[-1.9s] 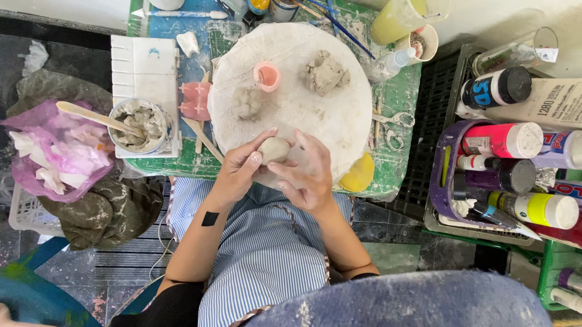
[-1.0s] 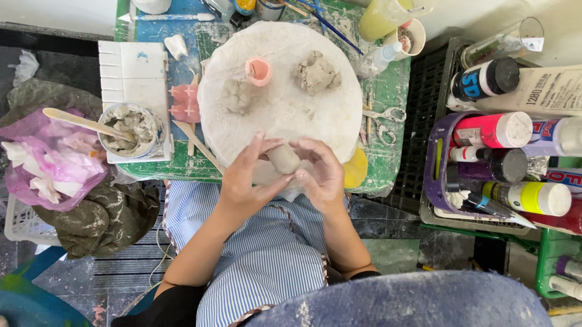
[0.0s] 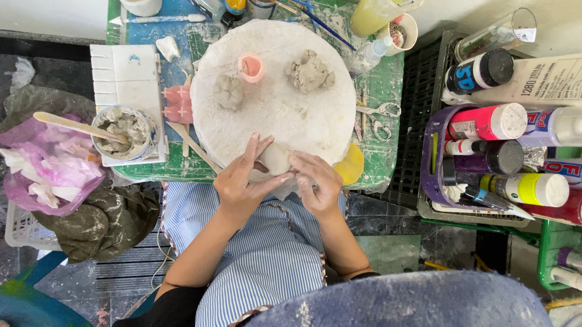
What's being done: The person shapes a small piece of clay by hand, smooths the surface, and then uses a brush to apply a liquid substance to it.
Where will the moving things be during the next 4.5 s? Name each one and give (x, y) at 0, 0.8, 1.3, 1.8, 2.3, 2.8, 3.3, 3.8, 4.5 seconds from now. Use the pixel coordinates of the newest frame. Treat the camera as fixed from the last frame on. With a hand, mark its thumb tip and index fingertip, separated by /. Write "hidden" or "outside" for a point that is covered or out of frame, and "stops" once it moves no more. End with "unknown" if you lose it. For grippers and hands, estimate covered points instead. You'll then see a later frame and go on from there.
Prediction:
smooth grey clay piece: (276, 159) (274, 159) (279, 165) (277, 167) (277, 168) (278, 171) (277, 168) (282, 179) (275, 170)
left hand: (289, 176)/(253, 134) (285, 177)/(249, 130) (288, 181)/(257, 141) (283, 185)/(256, 141) (281, 187)/(260, 135) (281, 190)/(263, 139) (281, 189)/(261, 140) (280, 202)/(280, 143) (279, 194)/(267, 136)
right hand: (300, 174)/(296, 159) (299, 182)/(294, 154) (302, 181)/(295, 167) (303, 180)/(296, 164) (306, 182)/(296, 164) (304, 181)/(295, 170) (295, 183)/(292, 164) (301, 195)/(295, 159) (285, 193)/(286, 157)

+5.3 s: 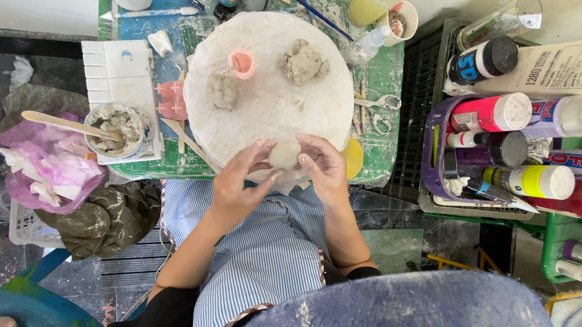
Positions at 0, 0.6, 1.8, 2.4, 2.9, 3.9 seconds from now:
smooth grey clay piece: (285, 154) (268, 151) (267, 152) (253, 140) (254, 139) (262, 131)
left hand: (279, 172)/(262, 138) (272, 163)/(254, 138) (271, 164)/(256, 140) (259, 156)/(242, 131) (261, 154)/(241, 131) (243, 137)/(271, 131)
right hand: (299, 158)/(297, 140) (289, 171)/(289, 151) (287, 160)/(283, 139) (316, 63)/(314, 46) (311, 54)/(319, 53) (310, 131)/(303, 121)

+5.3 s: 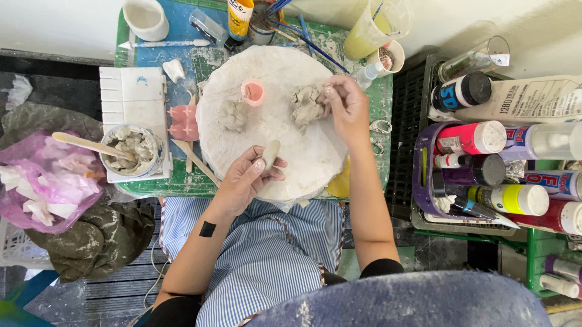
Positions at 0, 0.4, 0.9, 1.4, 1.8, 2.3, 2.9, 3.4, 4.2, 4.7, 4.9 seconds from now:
tiny clay strip: hidden hidden hidden hidden hidden hidden (308, 142) (305, 144) (310, 154) (316, 150) (315, 150)
left hand: (257, 159)/(274, 154) (253, 154)/(267, 150) (251, 155)/(266, 149) (252, 155)/(266, 148) (253, 155)/(266, 149) (254, 155)/(267, 149) (255, 157)/(267, 149) (270, 169)/(268, 150) stops
right hand: (327, 87)/(325, 82) (337, 105)/(336, 93) (328, 117)/(328, 114) (327, 117)/(328, 110) (322, 117)/(324, 104) (312, 139)/(299, 141) (309, 146)/(299, 134) (309, 148)/(306, 136) (310, 155)/(315, 145) (321, 149)/(320, 142) (315, 154)/(315, 144)

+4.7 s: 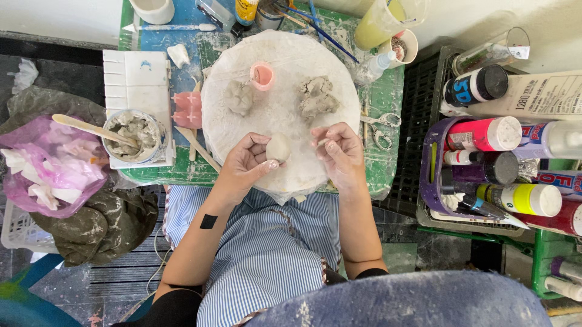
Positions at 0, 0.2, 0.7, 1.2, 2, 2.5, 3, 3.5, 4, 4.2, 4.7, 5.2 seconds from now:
tiny clay strip: (322, 142) (321, 141) (313, 151) (301, 158) (300, 155) (308, 159) (313, 158) (316, 158) (306, 162) (301, 167) (300, 162) (298, 161)
right hand: (328, 141)/(327, 133) (321, 146)/(321, 135) (313, 156)/(306, 143) (306, 163)/(302, 155) (303, 159)/(307, 145) (306, 166)/(307, 153) (314, 157)/(322, 149) (319, 154)/(325, 150) (309, 163)/(312, 157) (305, 169)/(303, 163) (301, 166)/(308, 154) (297, 166)/(306, 152)

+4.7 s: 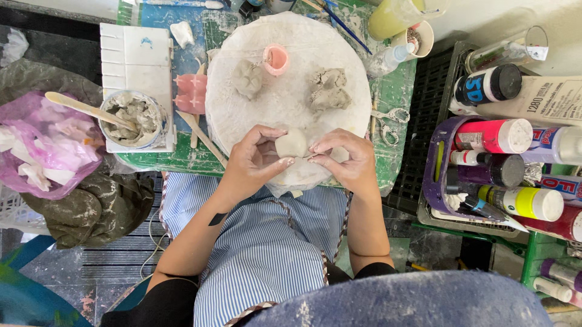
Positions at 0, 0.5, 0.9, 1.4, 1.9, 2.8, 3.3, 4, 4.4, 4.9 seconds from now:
smooth grey clay piece: (291, 144) (291, 145) (290, 146) (290, 146) (288, 145) (291, 154) (290, 156) (293, 163) (295, 162) (285, 155)
left hand: (289, 161)/(284, 134) (290, 162)/(283, 136) (289, 163)/(279, 138) (291, 162)/(278, 138) (291, 160)/(276, 137) (291, 163)/(294, 137) (292, 163)/(296, 141) (292, 168)/(301, 148) (292, 171)/(299, 140) (286, 162)/(289, 139)
right hand: (311, 159)/(319, 147) (307, 158)/(317, 145) (308, 155)/(315, 144) (310, 156)/(314, 144) (307, 157)/(308, 139) (309, 156)/(311, 143) (312, 158)/(313, 147) (310, 167)/(314, 149) (313, 164)/(311, 148) (306, 167)/(303, 146)

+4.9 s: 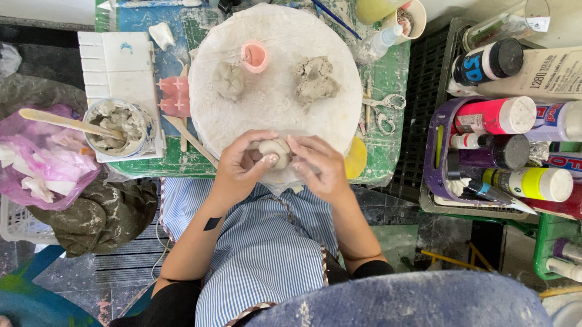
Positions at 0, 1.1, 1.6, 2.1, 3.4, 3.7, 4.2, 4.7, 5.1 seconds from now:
smooth grey clay piece: (274, 153) (277, 151) (278, 151) (275, 146) (271, 153) (270, 153) (270, 155) (275, 157) (282, 174)
left hand: (275, 159)/(276, 136) (281, 156)/(278, 134) (285, 157)/(280, 136) (279, 152)/(275, 131) (270, 159)/(271, 135) (268, 159)/(270, 134) (267, 160)/(270, 136) (274, 168)/(267, 125) (279, 181)/(286, 146)
right hand: (297, 163)/(291, 142) (294, 157)/(295, 144) (295, 155)/(297, 146) (293, 160)/(293, 147) (293, 167)/(288, 155) (289, 171)/(287, 156) (293, 168)/(289, 158) (301, 160)/(296, 145) (301, 174)/(295, 164)

